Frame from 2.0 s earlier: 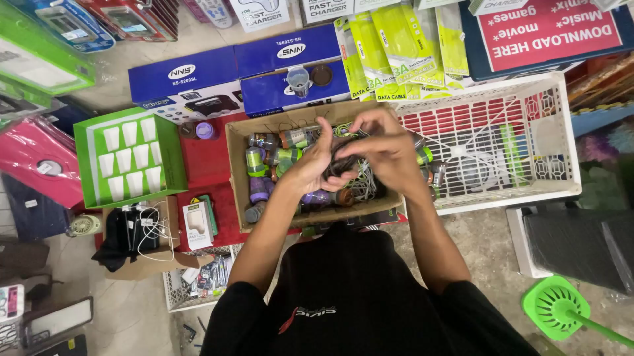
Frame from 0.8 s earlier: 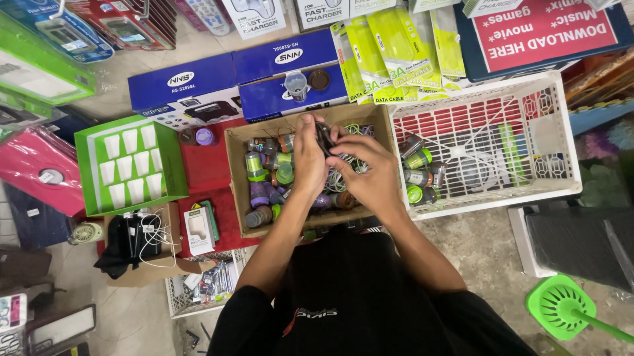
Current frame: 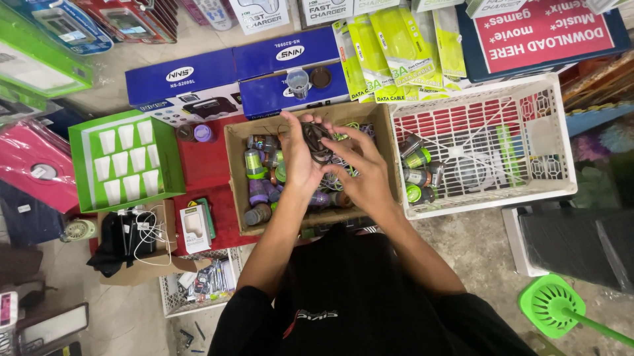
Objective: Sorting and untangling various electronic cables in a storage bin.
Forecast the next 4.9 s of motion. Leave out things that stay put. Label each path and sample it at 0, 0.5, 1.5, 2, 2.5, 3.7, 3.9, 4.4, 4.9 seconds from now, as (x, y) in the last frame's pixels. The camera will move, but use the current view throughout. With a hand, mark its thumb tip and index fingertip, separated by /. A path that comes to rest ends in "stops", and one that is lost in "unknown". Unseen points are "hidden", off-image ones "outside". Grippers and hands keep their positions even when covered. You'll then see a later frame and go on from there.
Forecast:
dark coiled cable: (317, 141) (331, 154) (319, 147) (320, 146) (318, 147) (303, 128) (313, 132) (342, 156) (340, 136)
left hand: (282, 115)/(311, 122) (325, 129)/(330, 118) (298, 111)/(302, 106) (305, 111)/(315, 110) (312, 142)/(313, 115) (316, 119)/(310, 105) (311, 118)/(323, 109) (356, 164)/(362, 128) (332, 131)/(351, 125)
right hand: (323, 170)/(324, 141) (354, 139)/(356, 128) (336, 159)/(336, 150) (351, 154)/(353, 146) (328, 165)/(328, 158) (332, 168)/(337, 157) (368, 135)/(368, 129) (359, 146)/(365, 145) (349, 152)/(344, 136)

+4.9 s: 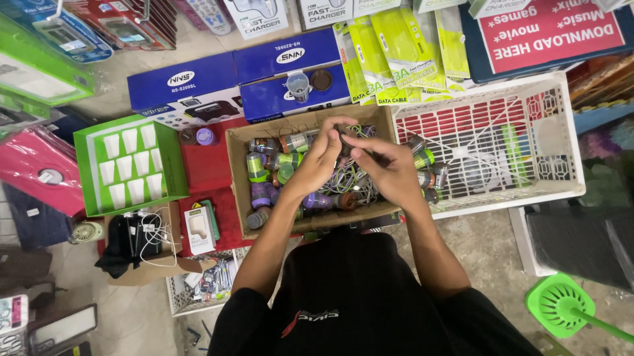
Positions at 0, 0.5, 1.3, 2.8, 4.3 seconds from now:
dark coiled cable: (344, 136) (332, 143) (327, 131) (346, 142) (340, 150)
left hand: (336, 132)/(355, 126) (302, 114)/(347, 126) (321, 124)/(336, 124) (343, 129)/(359, 126) (319, 124)/(337, 139)
right hand: (353, 152)/(347, 137) (345, 161)/(347, 151) (351, 179)/(343, 177) (357, 156)/(357, 132) (340, 157)/(343, 133)

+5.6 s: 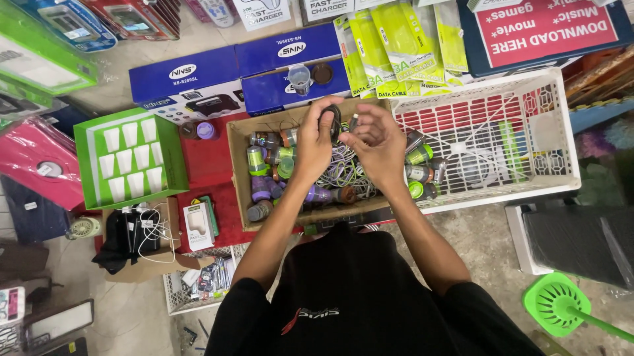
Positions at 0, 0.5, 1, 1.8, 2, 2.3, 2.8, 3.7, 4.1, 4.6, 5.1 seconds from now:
dark coiled cable: (332, 122) (346, 117) (347, 119) (351, 114) (353, 115) (348, 118) (345, 114) (333, 109) (334, 107) (336, 102) (294, 92)
left hand: (330, 111)/(337, 100) (338, 117)/(354, 105) (345, 117)/(340, 96) (338, 127)/(342, 93) (334, 127)/(345, 97) (332, 120)/(336, 96) (335, 130)/(347, 103) (326, 103)/(324, 86) (330, 98)/(336, 88) (324, 102)/(337, 84) (281, 80)/(291, 70)
right hand: (341, 137)/(358, 108) (348, 126)/(356, 108) (338, 132)/(339, 98) (344, 122)/(350, 97) (343, 127)/(351, 94) (339, 132)/(342, 102) (345, 124)/(349, 92) (352, 115)/(359, 89) (334, 134)/(350, 89) (341, 118)/(349, 96) (360, 102)/(355, 90)

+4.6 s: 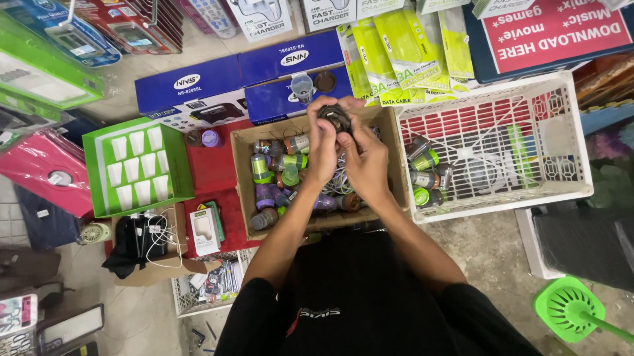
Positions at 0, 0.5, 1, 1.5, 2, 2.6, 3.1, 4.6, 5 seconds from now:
dark coiled cable: (335, 119) (294, 109) (311, 119) (308, 122) (281, 111) (280, 101) (290, 96) (304, 110) (321, 121)
clear plastic jar: (302, 87) (302, 87) (302, 87) (302, 87) (305, 87) (314, 104) (322, 101) (301, 76) (301, 76)
left hand: (323, 120)/(335, 101) (280, 97)/(290, 86) (291, 95)/(314, 89) (291, 98)/(315, 104) (280, 105)/(296, 99) (283, 98)/(291, 90) (297, 100)/(296, 85) (320, 101)/(317, 93) (332, 113)/(329, 108)
right hand: (341, 134)/(349, 112) (359, 117)/(354, 105) (317, 125)/(302, 100) (321, 123)/(300, 107) (303, 71)/(299, 57) (314, 94)/(301, 78) (321, 101)/(315, 84) (321, 90)/(313, 71) (336, 110)/(336, 104)

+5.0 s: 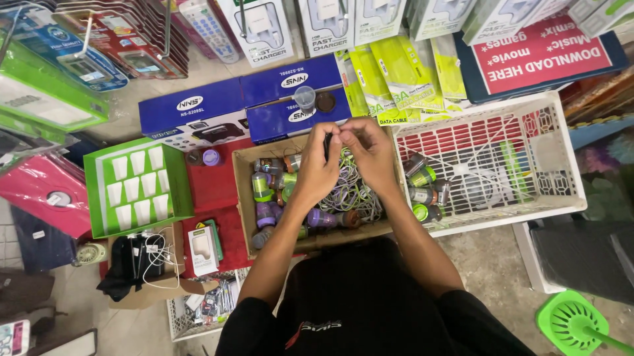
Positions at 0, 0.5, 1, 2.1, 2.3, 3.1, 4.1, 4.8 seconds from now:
dark coiled cable: (328, 144) (344, 158) (347, 164) (357, 180) (353, 173) (358, 164) (358, 167) (316, 113)
left hand: (338, 137)/(336, 132) (351, 155)/(348, 154) (352, 162)/(343, 138) (347, 162)/(349, 139) (346, 157)/(353, 156) (331, 166)/(346, 149) (344, 163)/(348, 155) (301, 119)/(304, 110)
right hand: (342, 134)/(342, 128) (374, 150)/(367, 155) (373, 155)/(367, 144) (352, 187)/(349, 170) (355, 176)/(354, 161) (354, 168)/(360, 150) (353, 173)/(354, 158) (336, 103)/(327, 96)

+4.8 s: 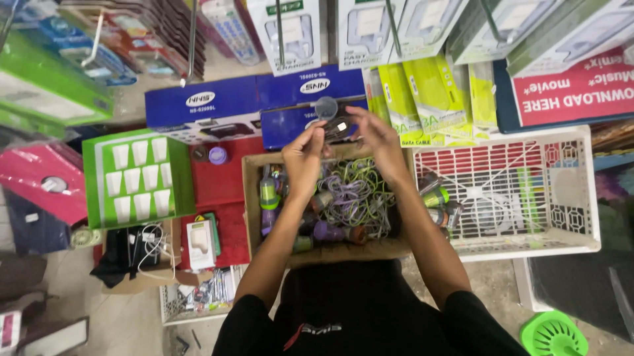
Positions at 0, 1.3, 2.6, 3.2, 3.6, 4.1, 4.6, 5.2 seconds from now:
dark coiled cable: (338, 127) (337, 96) (414, 216) (477, 242) (494, 246) (489, 213) (469, 210) (488, 243)
clear plastic jar: (326, 108) (328, 102) (405, 209) (464, 235) (483, 242) (485, 212) (468, 210) (486, 244)
round brown lid: hidden (351, 93) (409, 182) (466, 205) (479, 213) (474, 193) (485, 215) (497, 241)
left hand: (321, 131)/(324, 121) (333, 117)/(336, 88) (397, 198)/(398, 159) (447, 217)/(452, 184) (469, 216)/(464, 195) (465, 200)/(466, 178) (444, 200)/(447, 193) (337, 194)/(341, 187)
right hand: (361, 119)/(351, 109) (348, 100)/(354, 85) (375, 231)/(414, 175) (422, 241)/(471, 198) (453, 244)/(494, 211) (459, 225)/(474, 188) (456, 207)/(457, 195) (365, 207)/(359, 194)

